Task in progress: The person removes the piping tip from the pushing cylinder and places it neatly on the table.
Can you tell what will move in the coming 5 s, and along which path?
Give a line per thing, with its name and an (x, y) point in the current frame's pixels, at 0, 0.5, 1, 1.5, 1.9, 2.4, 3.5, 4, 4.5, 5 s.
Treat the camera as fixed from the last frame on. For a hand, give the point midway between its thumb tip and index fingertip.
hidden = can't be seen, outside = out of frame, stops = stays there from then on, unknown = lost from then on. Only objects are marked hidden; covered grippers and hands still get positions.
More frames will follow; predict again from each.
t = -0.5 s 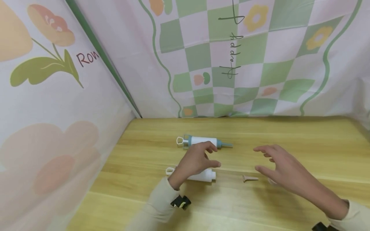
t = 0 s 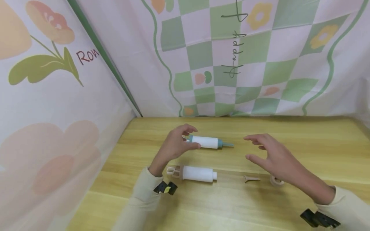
left hand: (207, 139) (192, 133) (184, 130) (185, 137) (190, 138) (194, 139) (199, 142) (199, 143) (197, 141) (199, 138)
right hand: (253, 146) (251, 138) (254, 134) (252, 137) (247, 139) (241, 141) (227, 144) (228, 144) (226, 142) (229, 137)

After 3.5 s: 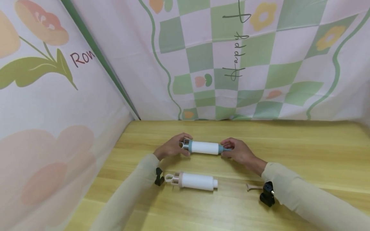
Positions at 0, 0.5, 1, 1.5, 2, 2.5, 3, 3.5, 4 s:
white piping cylinder with teal plunger end: (203, 148) (204, 148) (201, 147) (205, 144) (213, 141) (222, 141) (228, 149) (232, 158) (232, 159)
teal screw collar: (221, 149) (221, 150) (220, 148) (224, 144) (234, 141) (245, 141) (254, 148) (258, 157) (258, 157)
teal piping tip: (228, 150) (228, 150) (228, 148) (233, 145) (245, 141) (257, 142) (267, 149) (272, 158) (275, 158)
left hand: (199, 147) (199, 147) (197, 146) (198, 143) (204, 138) (211, 137) (216, 144) (219, 153) (219, 154)
right hand: (228, 149) (229, 149) (227, 147) (231, 143) (242, 139) (253, 139) (261, 145) (265, 155) (268, 150)

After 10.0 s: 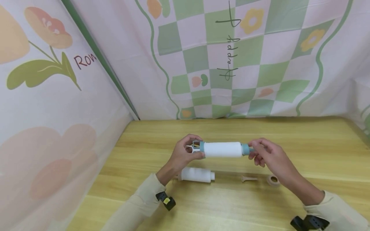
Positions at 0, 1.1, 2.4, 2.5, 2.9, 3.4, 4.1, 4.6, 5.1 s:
white piping cylinder with teal plunger end: (220, 150) (219, 149) (220, 152) (220, 152) (219, 150) (217, 149) (208, 138) (202, 132) (197, 133)
teal screw collar: (245, 150) (244, 148) (245, 152) (245, 152) (247, 150) (248, 148) (250, 142) (249, 137) (247, 137)
teal piping tip: (253, 150) (256, 149) hidden hidden (255, 152) (256, 149) (258, 143) (257, 138) (254, 137)
left hand: (211, 147) (210, 147) (211, 149) (211, 149) (210, 148) (208, 148) (200, 141) (194, 136) (191, 135)
right hand: (259, 143) (255, 147) (255, 150) (255, 149) (256, 149) (257, 147) (259, 142) (258, 137) (255, 135)

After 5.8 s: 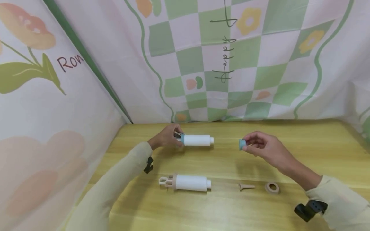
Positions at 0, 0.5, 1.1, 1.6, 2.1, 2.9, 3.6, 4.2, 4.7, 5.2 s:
white piping cylinder with teal plunger end: (195, 140) (198, 143) (201, 143) (198, 152) stops
teal screw collar: (243, 144) (245, 146) (247, 146) (248, 147) (247, 146) (248, 149) (248, 153) (247, 156) (245, 158) (241, 161)
left hand: (190, 140) (192, 143) (193, 144) (194, 142) (190, 139) (177, 135) (192, 144) (210, 151) (225, 157) (236, 160)
right hand: (251, 144) (254, 145) (256, 145) (257, 145) (257, 145) (258, 147) (259, 152) (259, 155) (257, 156) (253, 159)

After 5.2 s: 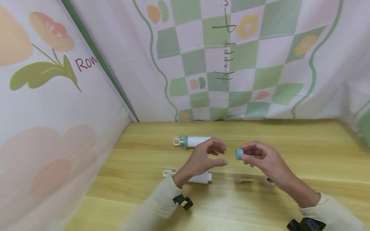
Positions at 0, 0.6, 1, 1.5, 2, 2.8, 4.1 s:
teal screw collar: (239, 154) (237, 157) (235, 158) (231, 153) (230, 152) (231, 155) (231, 155)
teal piping tip: hidden hidden hidden (238, 155) (239, 154) (239, 154) (225, 155)
left hand: (235, 154) (243, 158) (242, 160) (237, 154) stops

